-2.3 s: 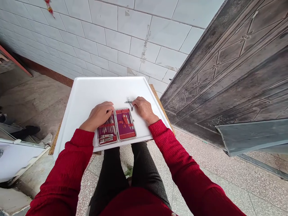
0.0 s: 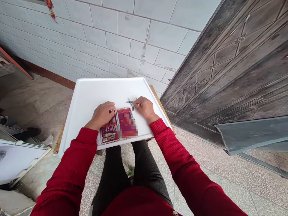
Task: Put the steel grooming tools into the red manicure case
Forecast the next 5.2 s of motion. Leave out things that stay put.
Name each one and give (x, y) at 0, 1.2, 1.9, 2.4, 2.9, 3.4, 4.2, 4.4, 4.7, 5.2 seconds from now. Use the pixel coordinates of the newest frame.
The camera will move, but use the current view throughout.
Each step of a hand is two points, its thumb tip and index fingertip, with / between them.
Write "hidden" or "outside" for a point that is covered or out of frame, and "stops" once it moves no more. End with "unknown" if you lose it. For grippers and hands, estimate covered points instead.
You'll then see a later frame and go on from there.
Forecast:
steel cuticle nippers: (132, 105) (119, 106) (118, 112) (123, 110) (128, 105) (126, 108) (125, 111) (126, 111) (126, 113) (126, 115)
left hand: (113, 110)/(116, 113) (118, 106)/(118, 109) (119, 103)/(117, 104) (122, 103)/(120, 105) (126, 116)/(124, 118) (125, 115)/(125, 120) (125, 115)/(126, 117) (125, 115)/(126, 116) (125, 115)/(126, 115) (121, 114)/(124, 113)
right hand: (135, 105)/(133, 106) (121, 110)/(122, 113) (123, 108)/(124, 110) (123, 102)/(125, 106) (129, 98)/(129, 105) (128, 99)/(129, 106) (125, 103)/(127, 111) (125, 103)/(128, 111) (125, 103)/(127, 111) (126, 106)/(126, 108)

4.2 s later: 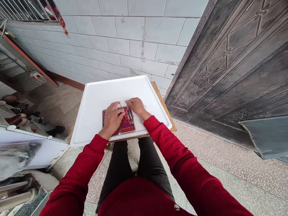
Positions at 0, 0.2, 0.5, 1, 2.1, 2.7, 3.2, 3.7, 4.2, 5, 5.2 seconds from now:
steel cuticle nippers: (124, 109) (125, 109) (125, 111) (125, 113) (123, 116) stops
small slim steel nail clipper: hidden hidden hidden hidden (129, 101) (129, 101) (128, 101) (126, 107) (123, 108) stops
right hand: (125, 101)/(127, 108) (125, 101)/(127, 109) (124, 102)/(127, 109) (126, 104)/(127, 106) (133, 99)/(132, 102) (133, 102)/(131, 103) (131, 102)/(131, 100) (130, 105)/(130, 106) (131, 108)/(129, 109) (127, 110)/(127, 109) (127, 109)/(127, 110)

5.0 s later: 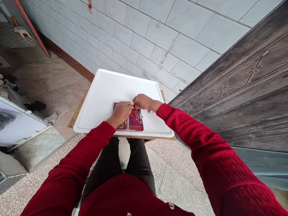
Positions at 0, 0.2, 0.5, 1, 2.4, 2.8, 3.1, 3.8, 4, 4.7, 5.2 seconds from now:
small steel scissors: (150, 111) (150, 111) (150, 111) (150, 111) (152, 110) (139, 127) (138, 128) (136, 122) (136, 122) (135, 123) (135, 124)
left hand: (131, 109)/(133, 110) (131, 109)/(133, 110) (130, 109)/(133, 109) (130, 108)/(133, 108) (125, 110)/(127, 111) (124, 115)/(126, 115) stops
right hand: (138, 108)/(137, 107) (137, 107)/(136, 108) (137, 106)/(134, 108) (136, 107)/(133, 110) (152, 112)/(156, 112) (141, 130)/(144, 128) (141, 131)/(143, 128) (139, 126)/(138, 126) (140, 126)/(137, 125) (138, 124)/(136, 124) (152, 106)/(151, 108)

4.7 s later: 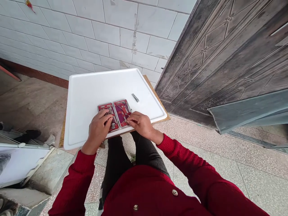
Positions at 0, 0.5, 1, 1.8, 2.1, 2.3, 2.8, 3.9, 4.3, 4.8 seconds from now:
large steel nail clipper: (135, 98) (135, 97) (135, 97) (129, 105) (121, 117) (120, 116) (119, 115) (121, 113) stops
left hand: (111, 117)/(113, 117) (110, 117)/(112, 117) (110, 117)/(112, 117) (110, 117)/(113, 117) (110, 117)/(113, 117) (109, 118)/(113, 118) (110, 118)/(113, 117) (102, 121)/(104, 119) (107, 131)/(102, 121) (107, 128)/(103, 122)
right hand: (128, 120)/(126, 121) (137, 97)/(138, 98) (135, 99)/(137, 97) (132, 107)/(131, 107) (126, 121)/(126, 121) (124, 121)/(125, 121) (123, 120)/(124, 121) (129, 100)/(129, 101) (124, 100)/(124, 101) (125, 99)/(124, 101)

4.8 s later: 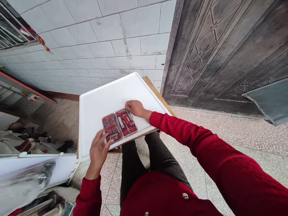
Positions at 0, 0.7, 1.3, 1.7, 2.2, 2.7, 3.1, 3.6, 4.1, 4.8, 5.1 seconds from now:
small slim steel nail clipper: (122, 112) (122, 112) (122, 112) (122, 112) (122, 112) (122, 112) (122, 112) (122, 112) (126, 112) (127, 112) (129, 110)
left hand: (112, 139)/(109, 133) (113, 137)/(110, 133) (113, 138)/(111, 132) (108, 129)/(109, 123) (111, 115)/(114, 116) (111, 115)/(114, 117) stops
right hand: (127, 107)/(126, 109) (127, 106)/(126, 108) (130, 106)/(129, 108) (131, 107)/(130, 108) (126, 112)/(128, 110) (126, 113)/(130, 111) (125, 109)/(133, 109) (127, 111)/(130, 110) (130, 112)/(129, 112) (130, 112)/(131, 112) (132, 110)/(133, 111)

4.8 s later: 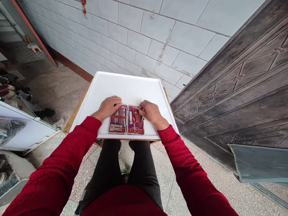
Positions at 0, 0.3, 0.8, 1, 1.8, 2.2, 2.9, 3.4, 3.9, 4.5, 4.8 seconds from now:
steel cuticle nippers: (135, 114) (135, 114) (135, 114) (135, 114) (136, 113) (137, 110) (142, 100) stops
small slim steel nail clipper: (136, 108) (140, 107) (143, 105) (145, 104) hidden hidden (143, 105) stops
large steel nail clipper: (130, 118) (130, 118) (130, 118) (130, 118) (130, 118) (130, 118) (130, 118) (131, 117) (132, 127) (149, 106) (148, 104)
right hand: (140, 110)/(140, 110) (142, 109)/(143, 110) (144, 104)/(146, 106) (146, 104)/(149, 106) (141, 109)/(143, 110) (143, 104)/(143, 105) (149, 97)/(148, 98) (129, 122)/(134, 123) (134, 130)/(140, 133) (149, 108)/(152, 111) (143, 110)/(146, 114)

